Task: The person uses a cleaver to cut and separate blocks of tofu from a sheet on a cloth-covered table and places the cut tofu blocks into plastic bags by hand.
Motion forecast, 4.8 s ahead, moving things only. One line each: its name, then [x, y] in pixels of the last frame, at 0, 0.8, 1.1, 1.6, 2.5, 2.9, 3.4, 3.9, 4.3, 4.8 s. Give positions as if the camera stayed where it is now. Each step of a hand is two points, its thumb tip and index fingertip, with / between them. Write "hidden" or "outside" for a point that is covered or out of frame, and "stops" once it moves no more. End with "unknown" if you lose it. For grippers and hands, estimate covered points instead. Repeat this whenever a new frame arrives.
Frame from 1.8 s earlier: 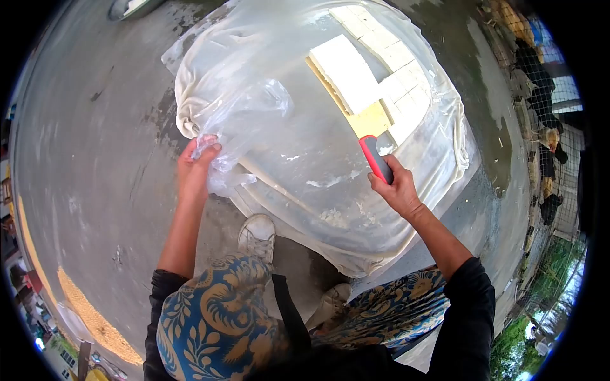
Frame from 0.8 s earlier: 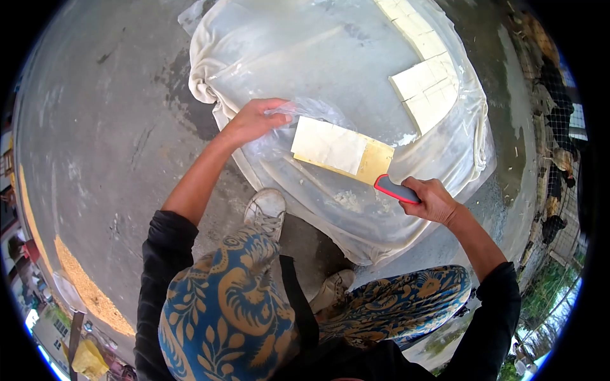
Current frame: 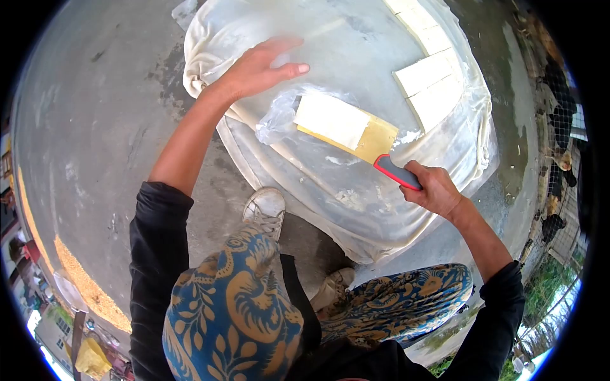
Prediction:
gold cleaver with red and grey handle: [374, 141] [361, 137] [360, 135] [373, 139] [397, 143] [406, 144] stops
clear plastic bag: [280, 116] [280, 116] [280, 116] [280, 116] [280, 116] [281, 97] [276, 97] [348, 116] stops
pair of white tofu blocks: [332, 120] [329, 124] [326, 123] [319, 120] [324, 121] [324, 118] [320, 116] stops
left hand: [300, 68]/[294, 44] [320, 143]/[351, 122] [313, 138]/[345, 119] [310, 133]/[341, 118] [325, 138]/[347, 120] [325, 136]/[345, 117] [320, 134]/[341, 115] [321, 132]/[340, 111] [320, 129]/[336, 106] [321, 129]/[336, 105]
right hand: [408, 188]/[411, 178] [398, 183]/[401, 170] [399, 182]/[401, 169] [417, 191]/[419, 178] [415, 196]/[422, 182] [350, 120]/[350, 125] [344, 117]/[342, 121] [348, 120]/[347, 123] [349, 124]/[349, 123] [341, 125]/[349, 131]

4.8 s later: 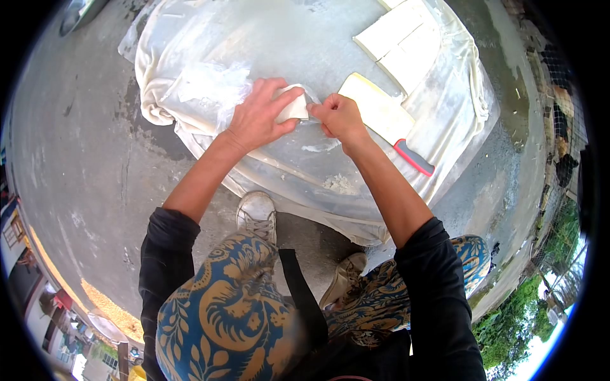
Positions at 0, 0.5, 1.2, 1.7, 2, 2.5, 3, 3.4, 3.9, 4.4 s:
clear plastic bag: [309, 99] [310, 104] [254, 107] [257, 108] [253, 109] [248, 115] [244, 119] [261, 104] [301, 90] [334, 89]
pair of white tofu blocks: [286, 105] [285, 105] [267, 109] [270, 106] [267, 105] [267, 107] [265, 110] [269, 109] [297, 102] [297, 102]
left hand: [291, 120]/[300, 91] [293, 123]/[300, 94] [223, 117]/[216, 102] [234, 127]/[230, 111] [222, 107]/[224, 103] [206, 112]/[206, 106] [200, 126]/[199, 117] [222, 135]/[228, 119] [280, 134]/[290, 111] [299, 126]/[302, 91]
right hand: [312, 110]/[323, 115] [323, 122]/[327, 109] [319, 87]/[326, 83] [323, 70]/[326, 75] [315, 89]/[322, 83] [327, 73]/[327, 71] [318, 81]/[323, 76] [304, 95]/[314, 79] [330, 111]/[345, 85] [415, 165]/[419, 152]

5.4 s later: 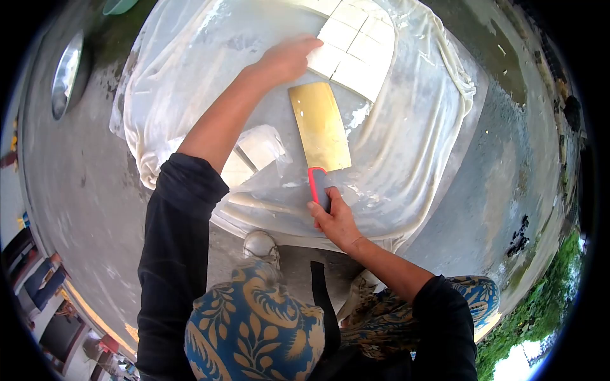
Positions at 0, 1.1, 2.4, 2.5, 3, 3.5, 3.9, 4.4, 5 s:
gold cleaver with red and grey handle: [321, 133] [305, 120] [307, 105] [306, 104] [312, 94] [308, 114] [352, 137] [371, 183] [303, 190]
square white tofu block: [325, 60] [323, 58] [324, 56] [325, 54] [321, 53] [307, 71] [320, 88] [321, 138] [239, 189]
left hand: [297, 57]/[317, 43] [319, 50]/[315, 49] [308, 44]/[306, 43] [312, 41]/[309, 38] [308, 40]/[302, 30] [322, 56]/[313, 42] [325, 96]/[329, 69] [238, 187]/[232, 158] [222, 224]/[236, 214]
right hand: [308, 204]/[317, 199] [259, 180]/[271, 180] [267, 157]/[278, 155] [265, 153]/[274, 153] [271, 140]/[281, 139] [283, 177]/[293, 170] [361, 227]/[368, 209] [409, 273]/[410, 247] [378, 244]/[374, 224]

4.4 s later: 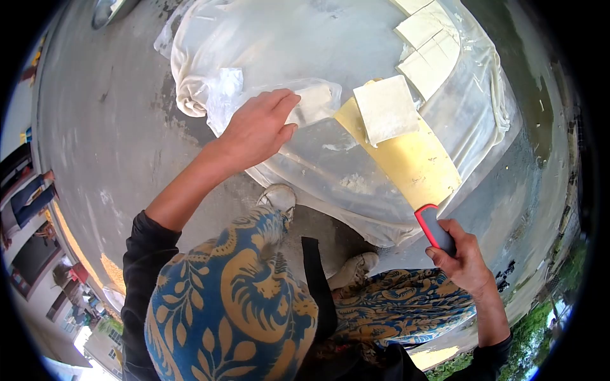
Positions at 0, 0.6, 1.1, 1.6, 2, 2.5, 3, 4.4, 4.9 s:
gold cleaver with red and grey handle: [414, 164] [353, 151] [339, 142] [322, 133] [313, 125] [362, 132] [415, 163] [411, 135] [400, 127]
square white tofu block: [386, 110] [306, 124] [297, 125] [287, 126] [275, 115] stops
left hand: [296, 126]/[298, 98] [259, 161]/[276, 155] [256, 146]/[263, 132] [270, 136]/[294, 107] [266, 133]/[281, 95] [267, 128]/[272, 96] [282, 160]/[286, 143] [412, 66]/[406, 55] [415, 65]/[413, 60]
right hand: [429, 253]/[434, 230] [415, 215]/[415, 197] [408, 200]/[408, 181] [387, 182]/[390, 169] [384, 167]/[390, 158] [433, 191]/[440, 181] [458, 246]/[460, 234] [388, 191]/[392, 187] [367, 177]/[372, 173]

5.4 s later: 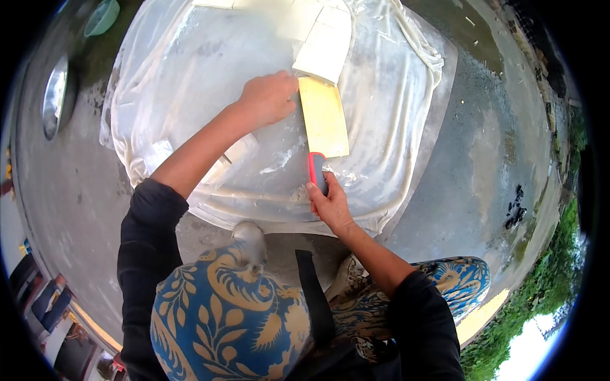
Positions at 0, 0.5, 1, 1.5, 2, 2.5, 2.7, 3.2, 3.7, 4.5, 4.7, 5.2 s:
gold cleaver with red and grey handle: [324, 122] [336, 128] [367, 139] [394, 123] [372, 127] [346, 152] [344, 159] [343, 170] [342, 147] [303, 120] [300, 108] [299, 110]
white cloth: [271, 103] [271, 103] [271, 103] [271, 103] [271, 103] [276, 87] [275, 86] [267, 85] [267, 86] [268, 93] stops
left hand: [289, 105]/[288, 93] [307, 178]/[317, 167] [322, 229]/[346, 201] [324, 231]/[330, 226] [321, 214]/[324, 203] [290, 212]/[291, 204] [306, 213]/[305, 201] [296, 210]/[305, 190] [307, 208]/[318, 192] [311, 223]/[317, 216] [310, 218]/[316, 210] [298, 188]/[305, 182]
right hand: [308, 185]/[313, 180] [335, 195]/[340, 191] [357, 218]/[357, 215] [383, 198]/[381, 195] [374, 200]/[371, 198] [357, 235]/[355, 225] [356, 242]/[356, 232] [350, 246]/[352, 237] [342, 225]/[345, 218] [266, 183]/[268, 182] [261, 162]/[263, 162] [258, 159]/[259, 165]

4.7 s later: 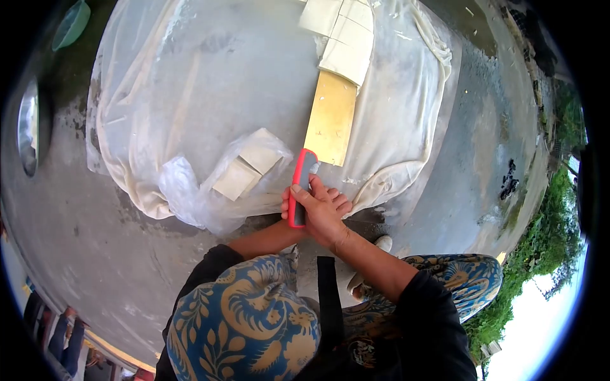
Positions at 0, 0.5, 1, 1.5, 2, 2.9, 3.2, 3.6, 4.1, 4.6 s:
gold cleaver with red and grey handle: [330, 122] [327, 123] [327, 123] [328, 120] [332, 120] [334, 119] [338, 122] [347, 122] [352, 123] [356, 128]
left hand: [338, 225]/[343, 217] [315, 190]/[322, 184] [338, 218]/[341, 212] [339, 218]/[343, 209] [324, 201]/[327, 201] [325, 203]/[332, 200] [323, 230]/[329, 222] [289, 139]/[292, 131] [335, 54]/[327, 59] [340, 56]/[330, 55]
right hand: [294, 185]/[293, 181] [288, 178]/[287, 182] [288, 177]/[287, 182] [289, 168]/[287, 173] [295, 171]/[295, 178] [300, 171]/[299, 179] [307, 177]/[306, 185] [322, 180]/[320, 189] [330, 186]/[331, 193] [339, 189]/[340, 193]

